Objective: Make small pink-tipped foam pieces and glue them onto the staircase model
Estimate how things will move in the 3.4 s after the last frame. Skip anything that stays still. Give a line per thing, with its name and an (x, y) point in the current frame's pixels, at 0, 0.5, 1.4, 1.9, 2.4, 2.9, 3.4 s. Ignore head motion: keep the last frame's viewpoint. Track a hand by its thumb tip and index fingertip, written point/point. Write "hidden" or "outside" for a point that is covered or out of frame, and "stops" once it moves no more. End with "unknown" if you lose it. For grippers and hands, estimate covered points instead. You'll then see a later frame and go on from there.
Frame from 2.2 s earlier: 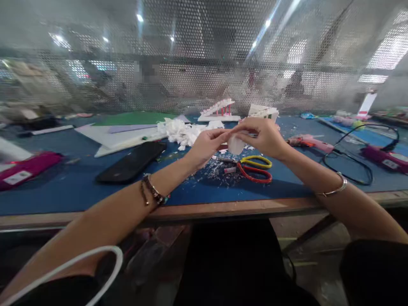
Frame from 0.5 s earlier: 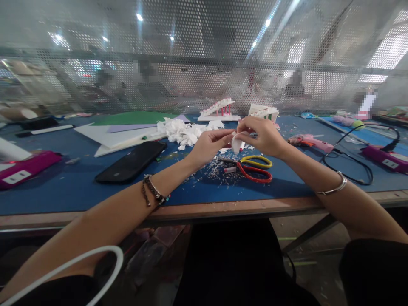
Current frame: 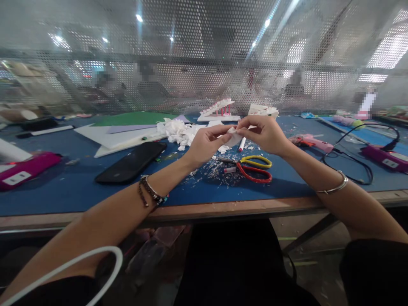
left hand: (233, 135)/(237, 126) (234, 133)/(235, 120) (233, 132)/(235, 131) (231, 132)/(234, 134) (233, 133)/(236, 134) (232, 136)/(236, 131) (233, 136)/(235, 122)

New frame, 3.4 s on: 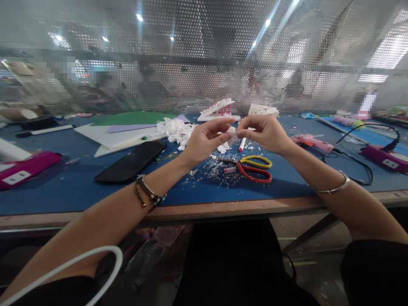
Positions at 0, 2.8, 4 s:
pink hot glue gun: (310, 141) (303, 119) (273, 110)
left hand: (234, 136)/(235, 121) (229, 141)/(232, 135) (233, 148)/(236, 140)
right hand: (237, 134)/(238, 135) (304, 126)/(307, 126) (277, 130)/(283, 108)

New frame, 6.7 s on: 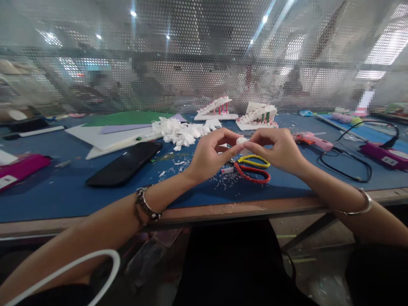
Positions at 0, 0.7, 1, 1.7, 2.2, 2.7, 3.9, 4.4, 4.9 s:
left hand: (243, 149)/(240, 141) (243, 151)/(244, 143) (244, 153)/(247, 144) (245, 154)/(247, 147) (244, 153)/(248, 147) (244, 154)/(249, 148) (243, 147)/(238, 140) (245, 149)/(239, 142) (246, 153)/(241, 145)
right hand: (244, 147)/(251, 150) (246, 146)/(249, 153) (247, 148)/(249, 154) (247, 149)/(250, 157) (246, 150)/(251, 159) (245, 152)/(250, 160) (242, 148)/(246, 143) (246, 145)/(250, 145) (245, 146)/(249, 147)

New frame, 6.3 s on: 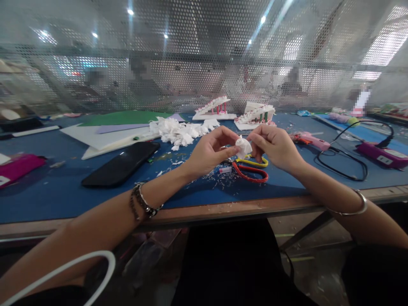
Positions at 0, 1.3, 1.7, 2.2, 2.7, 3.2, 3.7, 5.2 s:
small white foam flower piece: (243, 147) (232, 139) (232, 141) (235, 144) (235, 147) (236, 150) (236, 149) (233, 142)
left hand: (241, 151)/(236, 142) (230, 139)/(226, 133) (231, 141)/(226, 135) (235, 149)/(231, 140) (236, 150)/(232, 143) (236, 151)/(234, 144) (233, 148)/(233, 141) (236, 144)/(237, 140)
right hand: (249, 136)/(252, 144) (235, 147)/(241, 149) (238, 135)/(242, 149) (237, 144)/(240, 149) (233, 146)/(241, 144) (241, 143)/(243, 145) (241, 140)/(240, 143) (234, 143)/(233, 138)

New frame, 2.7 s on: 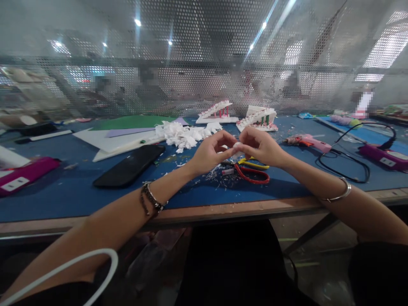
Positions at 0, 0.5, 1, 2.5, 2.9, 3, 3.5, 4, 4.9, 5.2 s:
small white foam flower piece: (237, 150) (239, 153) (238, 151) (236, 144) (237, 145) (237, 145) (236, 145) (233, 147) (242, 139) (240, 139)
left hand: (238, 152)/(234, 145) (238, 153)/(236, 147) (236, 150)/(235, 144) (238, 147)/(239, 143) (238, 140)/(235, 157) (238, 140)/(233, 157) (237, 141)/(226, 161) (235, 145)/(220, 164) (238, 147)/(232, 144) (238, 144)/(237, 139)
right hand: (236, 149)/(243, 147) (243, 146)/(245, 147) (243, 142)/(242, 146) (236, 146)/(236, 141) (235, 148)/(233, 142) (236, 149)/(233, 143) (237, 149)/(230, 142) (237, 151)/(230, 144) (238, 149)/(241, 143) (237, 145)/(241, 143)

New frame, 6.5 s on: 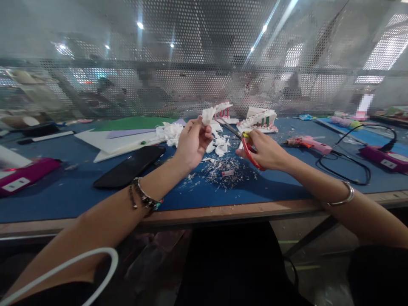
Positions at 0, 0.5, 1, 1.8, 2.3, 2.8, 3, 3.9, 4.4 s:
small white foam flower piece: (208, 116) (215, 118) (225, 125) (228, 124) (224, 123) (230, 127) (227, 129) (237, 148) (236, 148)
scissors with red and yellow handles: (244, 142) (242, 146) (243, 147) (246, 148) (247, 146) (249, 146) (248, 146) (250, 167) (250, 167)
left hand: (202, 110)/(201, 125) (212, 120)/(207, 129) (220, 126)/(215, 131) (225, 129)/(220, 131) (226, 129)/(217, 129) (228, 135)/(222, 134) (229, 136)/(223, 135) (237, 146)/(241, 148) (236, 147)/(243, 150)
right hand: (237, 150)/(247, 145) (231, 158)/(244, 150) (231, 155)/(245, 151) (233, 153)/(247, 155) (234, 147)/(247, 158) (234, 151)/(250, 157) (234, 148)/(254, 158) (238, 156)/(230, 142) (239, 147)/(234, 147)

